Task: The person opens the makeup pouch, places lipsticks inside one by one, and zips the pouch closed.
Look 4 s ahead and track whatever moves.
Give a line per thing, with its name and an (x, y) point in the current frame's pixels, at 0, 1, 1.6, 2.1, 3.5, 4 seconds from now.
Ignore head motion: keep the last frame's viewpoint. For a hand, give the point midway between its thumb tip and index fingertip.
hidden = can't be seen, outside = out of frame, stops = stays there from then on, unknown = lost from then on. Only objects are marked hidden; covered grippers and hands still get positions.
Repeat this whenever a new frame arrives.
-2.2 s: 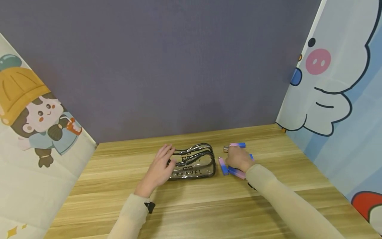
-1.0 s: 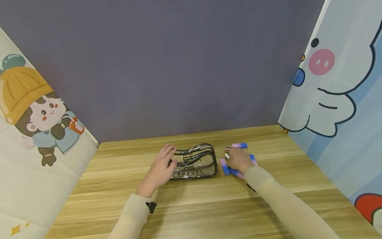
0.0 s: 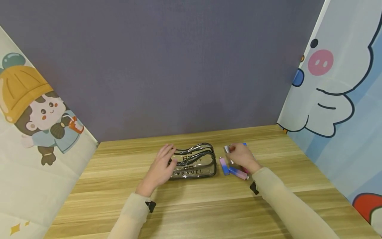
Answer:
silver lipstick: (228, 151) (224, 146) (221, 142) (217, 139) (203, 137) (201, 139)
right hand: (230, 154) (226, 146) (222, 141) (218, 138) (204, 140) (202, 142)

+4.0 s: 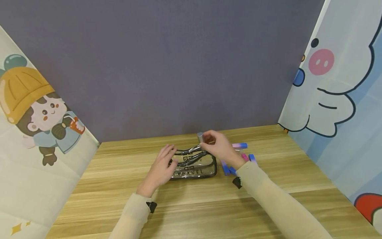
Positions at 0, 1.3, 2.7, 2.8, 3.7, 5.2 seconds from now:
silver lipstick: (201, 139) (195, 146) (193, 151) (193, 151) (195, 167) (195, 167)
right hand: (202, 143) (195, 150) (192, 153) (192, 153) (192, 153) (210, 148)

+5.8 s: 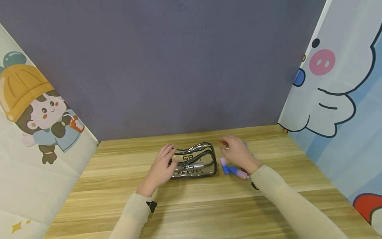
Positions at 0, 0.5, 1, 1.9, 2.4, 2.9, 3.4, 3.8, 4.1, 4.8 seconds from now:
clear travel makeup pouch: (193, 161) (193, 161) (193, 161) (193, 161) (193, 161) (191, 165) (189, 169) stops
hot pink lipstick: hidden hidden hidden hidden (237, 160) (232, 170) (232, 170) (231, 168) (230, 165) (227, 160)
right hand: (222, 145) (230, 150) (236, 154) (243, 163) (239, 165) (235, 174) (234, 173) (235, 171) (233, 169) (229, 161)

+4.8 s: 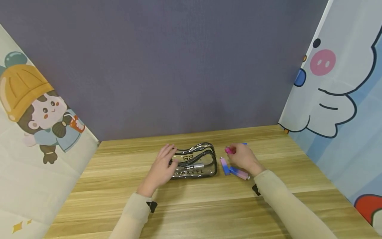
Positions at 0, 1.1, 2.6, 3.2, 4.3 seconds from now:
hot pink lipstick: (229, 151) (226, 145) (216, 137) (210, 136) (202, 139)
right hand: (230, 153) (226, 148) (216, 139) (210, 139) (201, 142)

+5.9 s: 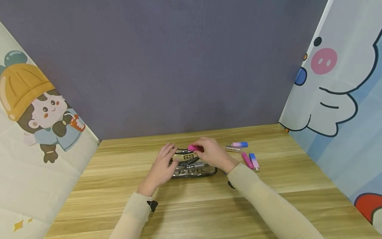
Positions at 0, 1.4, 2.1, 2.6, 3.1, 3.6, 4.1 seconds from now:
hot pink lipstick: (195, 148) (194, 151) (200, 171) stops
right hand: (194, 150) (193, 153) (193, 153) (194, 152) (200, 150) (206, 149) (213, 147)

